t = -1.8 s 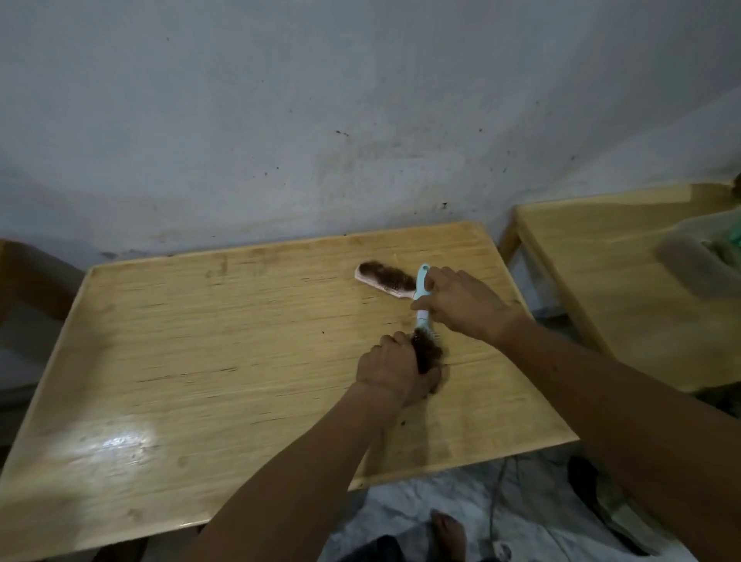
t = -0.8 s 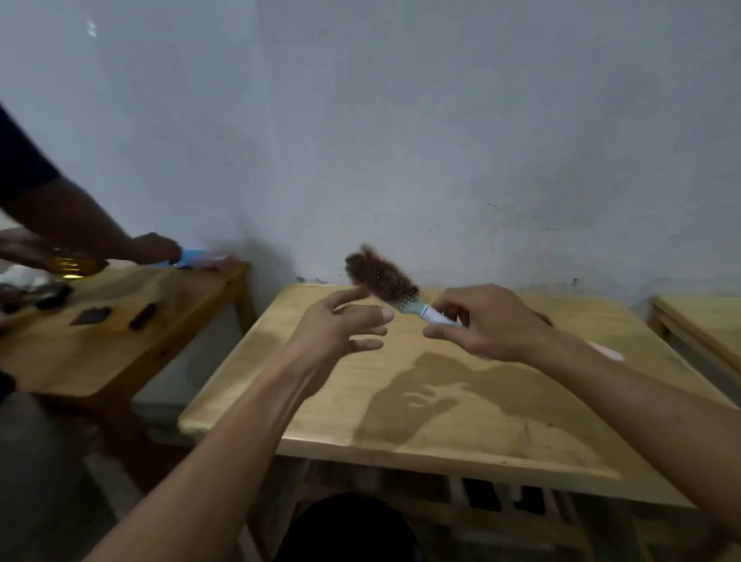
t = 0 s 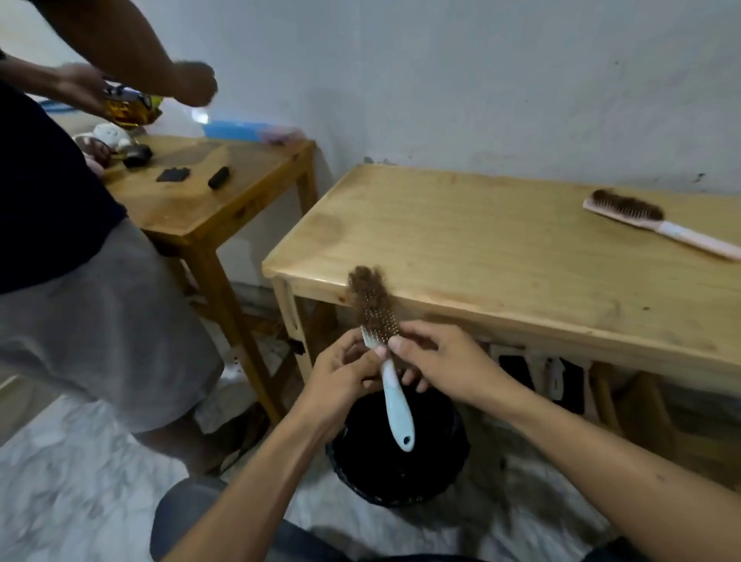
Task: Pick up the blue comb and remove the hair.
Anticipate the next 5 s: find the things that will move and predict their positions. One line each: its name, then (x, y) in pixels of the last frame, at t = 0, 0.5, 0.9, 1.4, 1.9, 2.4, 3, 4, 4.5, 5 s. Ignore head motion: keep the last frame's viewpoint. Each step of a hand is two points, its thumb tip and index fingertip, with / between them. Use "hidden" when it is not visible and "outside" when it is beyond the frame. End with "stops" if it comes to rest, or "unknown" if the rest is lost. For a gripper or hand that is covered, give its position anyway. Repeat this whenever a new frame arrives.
light blue hairbrush: (383, 355) (374, 417) (367, 413) (389, 396) (327, 406) (379, 393) (338, 398) (364, 396) (356, 389) (336, 396)
left hand: (384, 350)/(388, 338) (385, 429)/(385, 410) (373, 417)/(374, 407) (390, 403)/(394, 388) (333, 407)/(334, 400) (379, 401)/(379, 379) (342, 401)/(342, 390) (367, 403)/(373, 392) (354, 399)/(360, 389) (339, 403)/(343, 395)
right hand: (390, 342)/(384, 334) (404, 385)/(402, 391) (442, 373)/(437, 380) (407, 381)/(409, 380) (429, 389)/(425, 389) (388, 401)/(385, 384) (423, 377)/(415, 383) (411, 399)/(409, 353) (410, 380)/(405, 390) (422, 367)/(415, 368)

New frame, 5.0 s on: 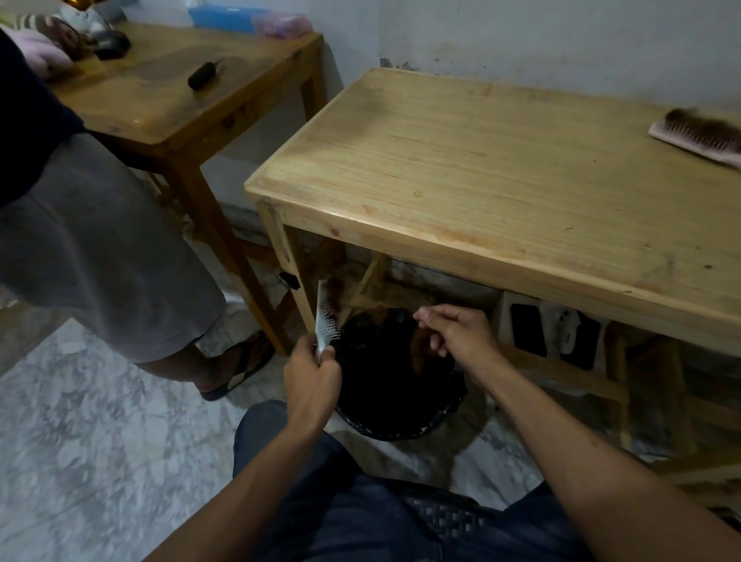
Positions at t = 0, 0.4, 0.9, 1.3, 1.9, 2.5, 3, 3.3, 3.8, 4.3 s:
light blue hairbrush: (325, 337) (367, 329) (334, 332) (373, 338) (344, 341) (371, 332) (344, 328) (368, 332) (350, 337) (316, 332)
left hand: (328, 344)/(333, 336) (364, 347)/(365, 331) (340, 340)/(340, 330) (351, 327)/(379, 330) (335, 340)/(344, 368) (361, 339)/(367, 360) (336, 332)/(348, 355) (358, 338)/(365, 361) (339, 346)/(351, 369) (307, 340)/(320, 361)
right hand: (422, 313)/(415, 314) (392, 331)/(388, 326) (416, 339)/(410, 322) (379, 356)/(372, 341) (429, 312)/(424, 313) (388, 328)/(388, 329) (407, 340)/(411, 319) (407, 306)/(401, 302) (410, 311)/(407, 310) (424, 331)/(419, 336)

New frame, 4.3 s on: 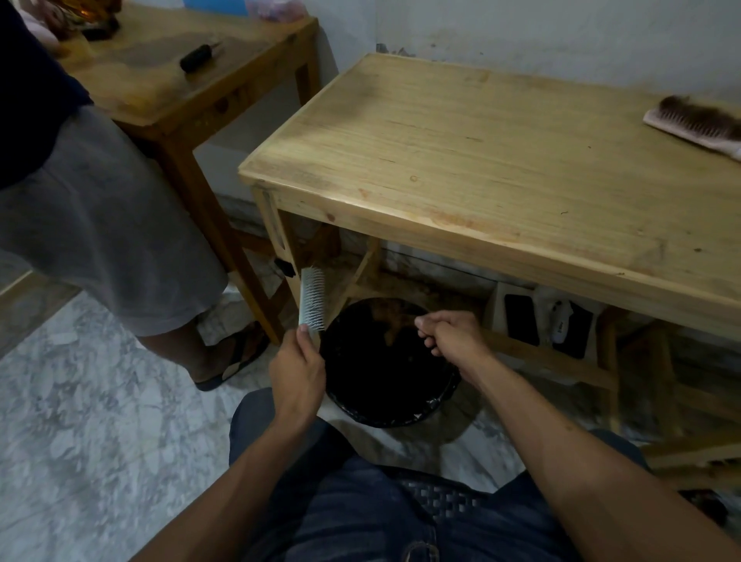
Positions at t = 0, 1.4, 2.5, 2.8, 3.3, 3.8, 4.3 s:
light blue hairbrush: (311, 317) (345, 327) (335, 323) (363, 325) (357, 329) (349, 335) (361, 330)
left hand: (302, 326)/(316, 347) (334, 332)/(338, 360) (322, 332)/(329, 349) (346, 333)/(350, 348) (342, 334)/(347, 357) (334, 336)/(343, 361) (351, 336)/(358, 359)
right hand: (419, 318)/(414, 323) (409, 300)/(400, 308) (411, 305)/(403, 309) (394, 292)/(381, 295) (397, 301)/(390, 314) (382, 330)/(387, 305) (379, 307)/(375, 305)

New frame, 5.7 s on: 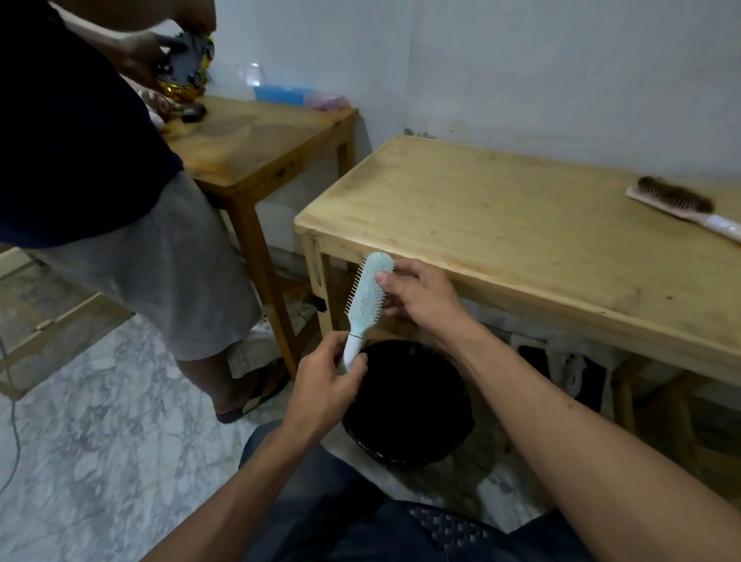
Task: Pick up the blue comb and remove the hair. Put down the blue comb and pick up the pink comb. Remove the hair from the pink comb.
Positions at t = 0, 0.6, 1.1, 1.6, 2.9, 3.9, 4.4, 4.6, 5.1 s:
light blue hairbrush: (360, 322) (455, 192) (465, 169) stops
pink hairbrush: (698, 216) (698, 216) (698, 216) (698, 216) (706, 218) (544, 130) (439, 207) (409, 238) (374, 329)
left hand: (364, 355)/(362, 341) (453, 223)/(441, 226) (462, 183)/(451, 189) (465, 176)/(453, 183) (643, 205)/(646, 186) (542, 142)/(538, 142) (440, 213)/(443, 213) (414, 241)/(419, 239) (376, 336)/(389, 330)
right hand: (377, 277)/(380, 273) (463, 167)/(473, 161) (471, 157)/(476, 166) (476, 155)/(480, 162) (715, 241)/(710, 235) (546, 163)/(563, 146) (460, 186)/(463, 193) (436, 218)/(437, 227) (405, 294)/(411, 304)

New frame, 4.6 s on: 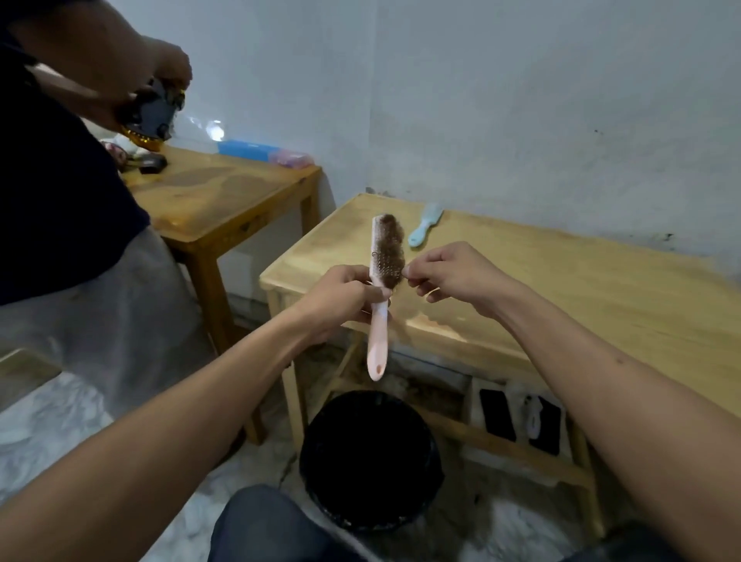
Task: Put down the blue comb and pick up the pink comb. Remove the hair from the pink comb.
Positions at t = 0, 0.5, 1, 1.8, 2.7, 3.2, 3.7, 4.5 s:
pink hairbrush: (381, 294) (348, 386) (357, 426) (359, 409) (338, 415) (350, 416) (330, 413) (336, 395)
left hand: (384, 295)/(389, 293) (348, 394)/(361, 386) (360, 428)/(367, 422) (361, 414)/(361, 409) (338, 414)/(346, 416) (350, 416)/(358, 423) (330, 417)/(335, 412) (336, 397)/(340, 400)
right hand: (405, 273)/(406, 282) (378, 350)/(383, 359) (393, 399)/(397, 408) (413, 403)/(411, 406) (401, 404)/(398, 406) (388, 412)/(389, 420) (406, 408)/(407, 413) (413, 415)/(412, 420)

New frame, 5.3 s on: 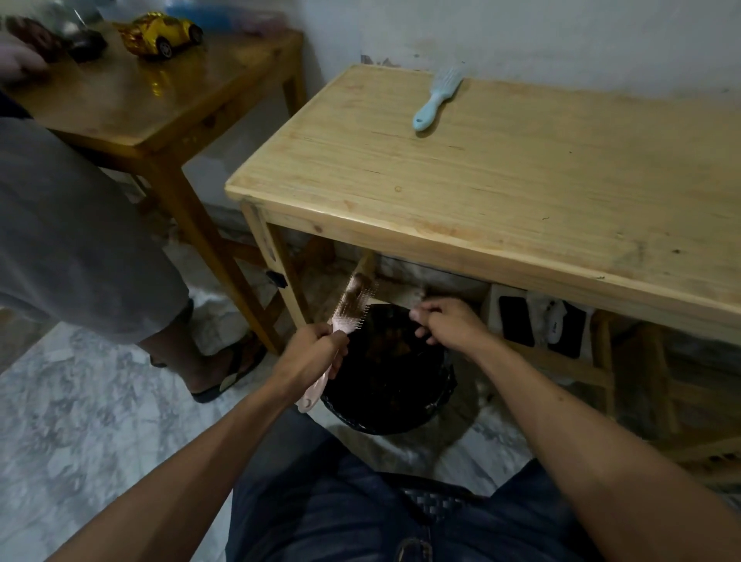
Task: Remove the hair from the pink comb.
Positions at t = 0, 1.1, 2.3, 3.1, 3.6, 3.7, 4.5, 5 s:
pink hairbrush: (340, 331) (320, 321) (323, 317) (336, 328) (311, 326) (311, 326) (337, 326) (324, 324)
left hand: (346, 337)/(345, 356) (320, 323)/(326, 329) (322, 321)/(327, 323) (334, 335)/(339, 342) (311, 333)/(317, 336) (311, 334)/(316, 336) (336, 332)/(340, 336) (326, 334)/(330, 335)
right hand: (412, 311)/(408, 315) (412, 338)/(404, 316) (381, 314)/(373, 318) (388, 331)/(395, 285) (397, 305)/(393, 304) (404, 306)/(400, 303) (381, 309)/(380, 313) (409, 329)/(407, 325)

